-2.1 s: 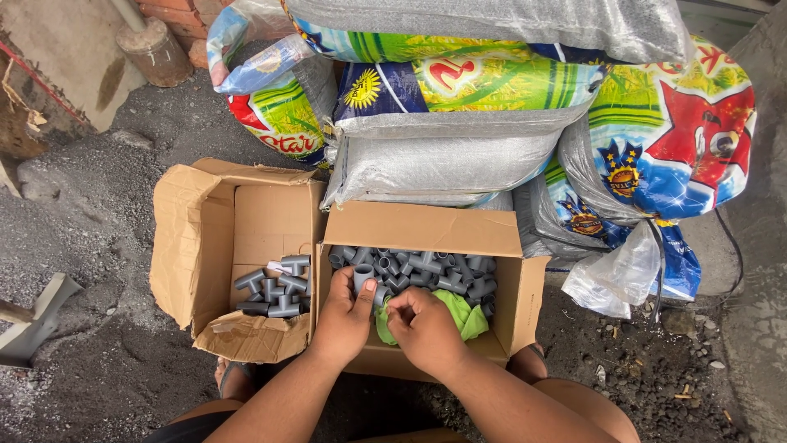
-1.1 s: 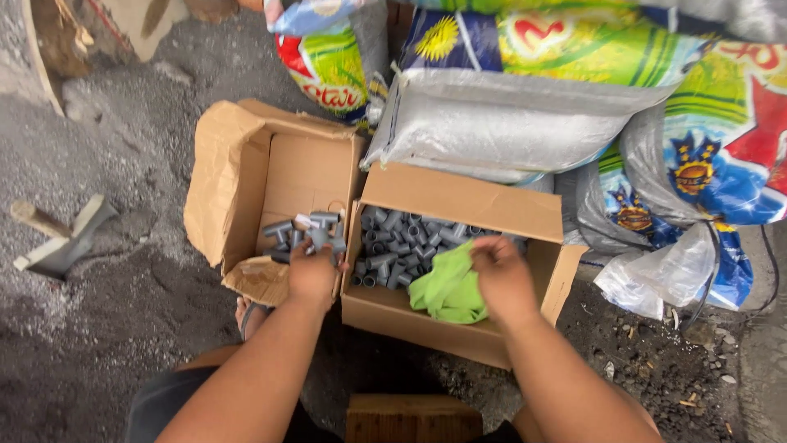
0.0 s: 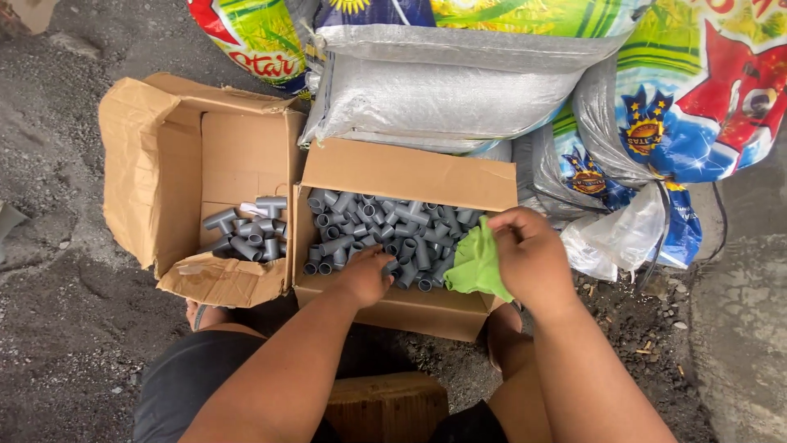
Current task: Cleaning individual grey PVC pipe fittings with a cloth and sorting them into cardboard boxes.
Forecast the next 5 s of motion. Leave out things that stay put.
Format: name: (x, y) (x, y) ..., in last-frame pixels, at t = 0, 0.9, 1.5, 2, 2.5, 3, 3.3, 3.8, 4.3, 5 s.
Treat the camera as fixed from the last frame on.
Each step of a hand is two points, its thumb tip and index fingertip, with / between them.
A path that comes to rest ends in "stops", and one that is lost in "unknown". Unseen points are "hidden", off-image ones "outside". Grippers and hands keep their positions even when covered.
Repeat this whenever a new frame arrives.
green cloth: (477, 263) (468, 264) (462, 267) (478, 281) (433, 285) (461, 258) (460, 250) (427, 233) (458, 235) (422, 237)
grey PVC tee fitting: hidden hidden (415, 227) (403, 276) (393, 253) (377, 239) (391, 224) (394, 212) (383, 210) (385, 209)
left hand: (391, 274)/(391, 257) (394, 246)/(378, 236) (394, 217)/(399, 233) (415, 302)/(387, 271) (389, 272)/(385, 247) (387, 257)/(374, 227) (391, 241)/(381, 216) (385, 227)/(381, 202) (377, 224)/(366, 214) (392, 227)/(382, 199)
right hand: (500, 233)/(488, 230) (483, 251)/(468, 251) (474, 242)/(467, 224) (434, 293)/(423, 281) (426, 262)/(423, 244) (395, 244)/(387, 233) (394, 236)/(386, 227) (415, 217)/(412, 205) (403, 222)/(394, 214) (410, 212)/(407, 195)

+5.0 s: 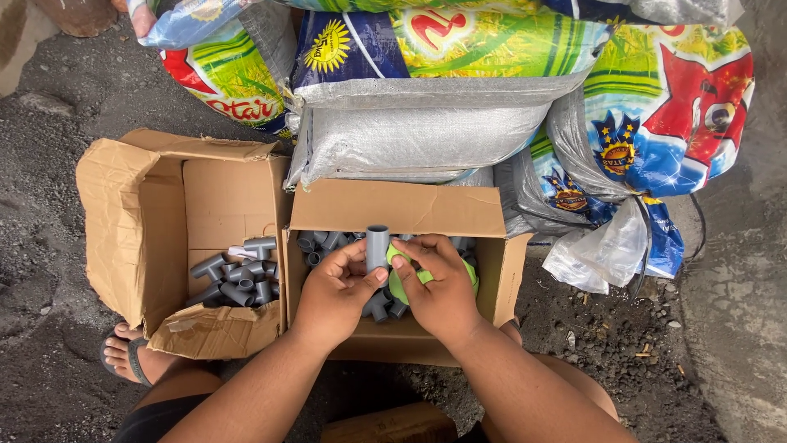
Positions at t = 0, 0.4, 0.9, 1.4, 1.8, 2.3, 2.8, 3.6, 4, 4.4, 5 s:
green cloth: (416, 278) (445, 281) (422, 302) (446, 279) (438, 296) (443, 281) (446, 278) (449, 278) (453, 276) (457, 278) (448, 283)
grey PVC tee fitting: (376, 251) (375, 252) (393, 285) (380, 275) (393, 296) (375, 271) (368, 266) (365, 281) (365, 275) (363, 270) (366, 267)
left hand: (385, 270)/(372, 241) (378, 271)/(365, 239) (393, 296)/(398, 266) (385, 274)/(371, 246) (401, 306)/(407, 279) (386, 284)/(375, 256) (372, 264)/(370, 254) (378, 291)/(379, 261) (380, 287)/(375, 250) (370, 284)/(364, 243) (365, 286)/(358, 266)
right hand: (402, 255)/(397, 237) (399, 267)/(394, 240) (415, 252)/(400, 262) (403, 260)/(393, 274) (403, 266)/(403, 277) (396, 259)/(383, 259) (383, 286)/(376, 275) (377, 284)/(375, 261) (384, 276)/(381, 248) (393, 274)/(383, 247) (373, 299)/(361, 272)

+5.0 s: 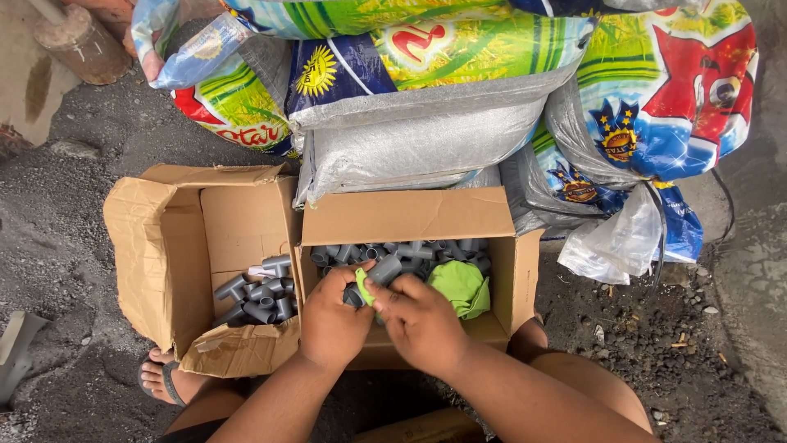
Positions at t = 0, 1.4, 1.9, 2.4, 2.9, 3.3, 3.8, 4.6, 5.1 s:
green cloth: (454, 288) (447, 288) (443, 292) (444, 289) (439, 297) (434, 296) (440, 288) stops
grey PVC tee fitting: (374, 278) (371, 301) (357, 289) (368, 304) (377, 292) (376, 303) (370, 311) (370, 295) (362, 282)
left hand: (374, 297)/(365, 278) (355, 283)/(375, 271) (356, 282)/(360, 268) (359, 289)/(360, 274) (357, 275)/(365, 278) (366, 288)/(375, 288) (376, 285)/(383, 289) (353, 284)/(372, 284) (344, 278)/(361, 275)
right hand: (382, 309)/(367, 284) (403, 288)/(388, 273) (377, 307)/(371, 300) (390, 298)/(390, 282) (366, 333)/(353, 312) (372, 330)/(360, 304) (392, 296)/(383, 275) (383, 300)/(378, 297) (376, 297)/(375, 285)

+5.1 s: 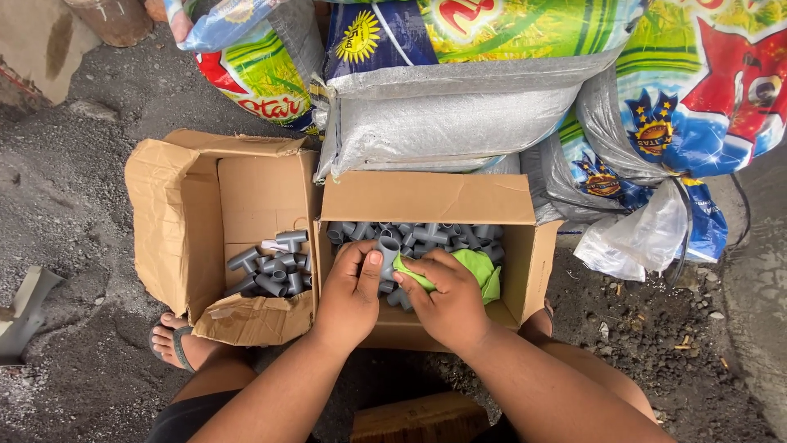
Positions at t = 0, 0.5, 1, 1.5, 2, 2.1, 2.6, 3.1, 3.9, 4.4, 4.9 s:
grey PVC tee fitting: (386, 257) (383, 264) (381, 263) (384, 260) (380, 254) (381, 253) (386, 261) (379, 266) (386, 257) (380, 274) (380, 290)
left hand: (370, 252)/(385, 251) (358, 241)/(383, 256) (373, 249)/(385, 251) (385, 259)/(389, 242) (380, 260)/(379, 239) (381, 261)/(379, 240) (387, 261)/(386, 244) (374, 251)/(378, 270) (379, 256)/(385, 241) (377, 252)/(389, 253) (376, 252)/(394, 260)
right hand: (400, 273)/(399, 262) (405, 272)/(400, 263) (407, 269)/(406, 261) (413, 269)/(405, 243) (407, 263)/(399, 269) (403, 265)/(397, 269) (416, 268)/(405, 248) (402, 278)/(392, 264) (389, 280)/(389, 262) (401, 273)/(398, 251) (403, 270)/(394, 250)

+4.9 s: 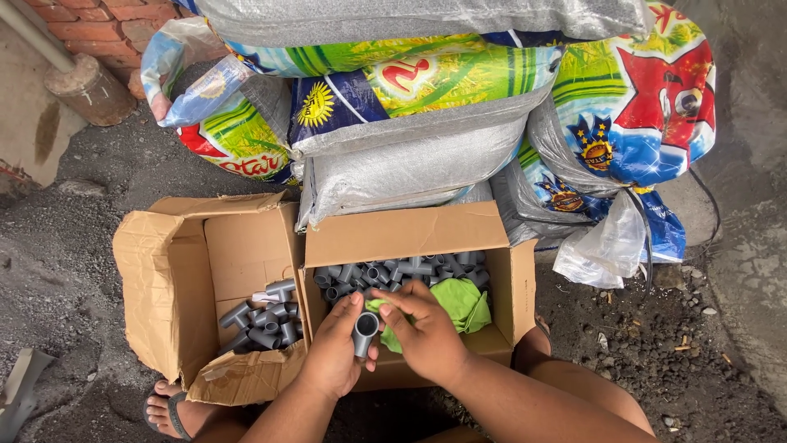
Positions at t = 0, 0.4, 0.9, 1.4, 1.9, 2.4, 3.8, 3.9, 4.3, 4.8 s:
green cloth: (453, 304) (450, 307) (450, 306) (442, 313) (441, 312) (497, 291) (496, 297) (492, 302) (490, 314) (480, 337)
grey PVC tee fitting: (365, 331) (359, 328) (360, 328) (361, 329) (289, 323) (280, 327) hidden hidden hidden hidden
grey PVC tee fitting: hidden hidden hidden hidden hidden hidden (413, 275) (406, 275) (393, 343) (383, 361)
left hand: (357, 294)/(376, 300) (357, 298)/(365, 297) (335, 292)/(370, 299) (344, 296)/(371, 301) (270, 313)/(290, 323) (291, 319)/(277, 322) (415, 287)/(401, 266) (418, 280)/(398, 265) (409, 355)/(405, 340) (402, 366)/(401, 344)
right hand: (384, 309)/(373, 290) (376, 326)/(373, 309) (384, 314)/(378, 307) (370, 350)/(356, 340) (459, 270)/(456, 256) (540, 257)/(538, 228) (512, 285)/(498, 265) (503, 287)/(491, 267) (447, 345)/(434, 338) (420, 375)/(409, 358)

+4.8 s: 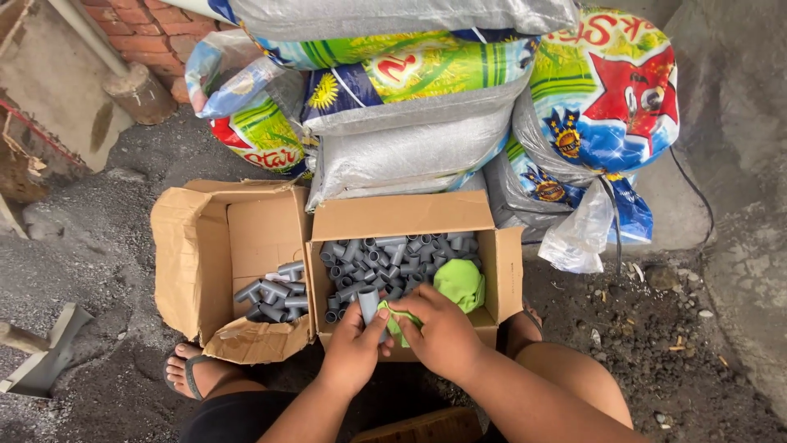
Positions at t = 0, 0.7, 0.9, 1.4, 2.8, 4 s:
green cloth: (453, 288) (435, 295) (426, 290) (439, 277) (441, 272) (446, 295)
grey PVC tee fitting: (370, 309) (358, 315) (354, 298) (365, 276) (380, 294) (412, 326)
left hand: (385, 311)/(387, 297) (370, 321)/(373, 306) (365, 299)/(373, 287) (362, 271)/(381, 269) (368, 291)/(383, 291) (403, 344)/(399, 311)
right hand: (399, 318)/(391, 303) (432, 358)/(422, 316) (404, 324)/(391, 277) (381, 273)/(378, 257) (402, 294)/(393, 281) (434, 318)/(423, 304)

